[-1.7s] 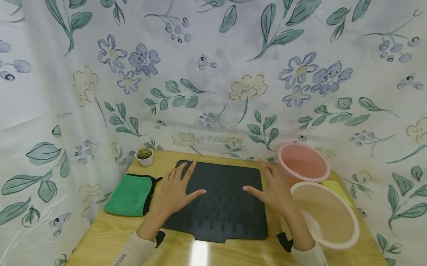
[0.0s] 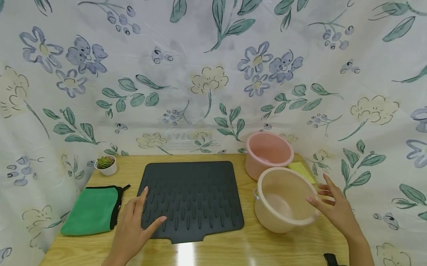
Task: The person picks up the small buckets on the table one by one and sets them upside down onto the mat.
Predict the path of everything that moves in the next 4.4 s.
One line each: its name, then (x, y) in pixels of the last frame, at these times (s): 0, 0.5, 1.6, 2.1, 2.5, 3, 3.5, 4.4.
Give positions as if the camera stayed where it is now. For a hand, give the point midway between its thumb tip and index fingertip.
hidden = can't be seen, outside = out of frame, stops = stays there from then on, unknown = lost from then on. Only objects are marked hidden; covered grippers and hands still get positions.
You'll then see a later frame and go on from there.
cream plastic bucket: (286, 199) (286, 199) (285, 197) (283, 200) (281, 200) (268, 195) (247, 192) (214, 195)
left hand: (151, 204) (154, 207) (175, 211) (175, 213) (180, 212) (183, 207) (184, 205) (172, 201)
right hand: (313, 184) (312, 191) (308, 192) (307, 197) (306, 200) (296, 196) (276, 191) (246, 192)

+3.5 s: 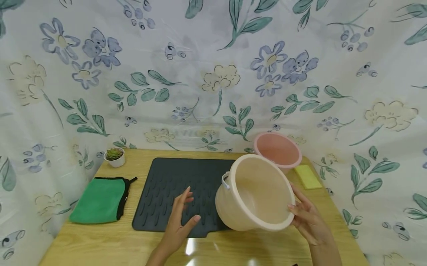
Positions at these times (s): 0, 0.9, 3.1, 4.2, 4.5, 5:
cream plastic bucket: (256, 193) (222, 194) (165, 196) (124, 188) (134, 183) (151, 179)
left hand: (190, 201) (179, 197) (116, 202) (91, 187) (107, 177) (141, 162)
right hand: (284, 194) (254, 193) (207, 196) (235, 201) (236, 202) (240, 203)

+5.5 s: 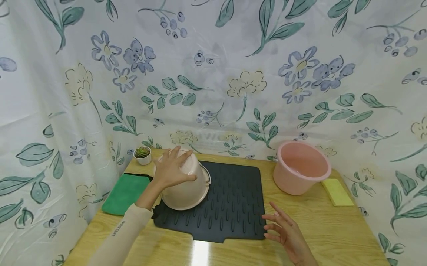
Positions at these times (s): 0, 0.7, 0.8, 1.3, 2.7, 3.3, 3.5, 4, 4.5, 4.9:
left hand: (189, 162) (195, 164) (196, 164) (197, 164) (201, 181) (207, 204) (208, 210) (206, 217) stops
right hand: (269, 207) (271, 209) (271, 209) (270, 208) (327, 175) (333, 173) (333, 172) (325, 165) (324, 167) (320, 170)

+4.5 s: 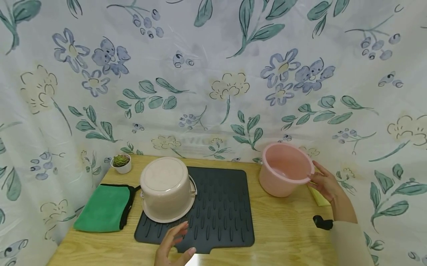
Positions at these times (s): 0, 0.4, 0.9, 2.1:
pink plastic bucket: (286, 169) (285, 173) (279, 176) (248, 197)
left hand: (187, 232) (190, 232) (193, 227) (187, 216)
right hand: (308, 168) (305, 172) (300, 176) (281, 206)

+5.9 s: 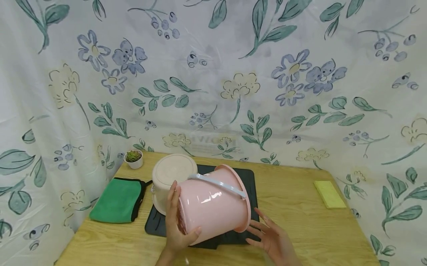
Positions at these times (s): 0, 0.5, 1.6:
pink plastic bucket: (213, 205) (229, 197) (233, 195)
left hand: (187, 205) (221, 193) (247, 175)
right hand: (254, 211) (269, 214) (294, 198)

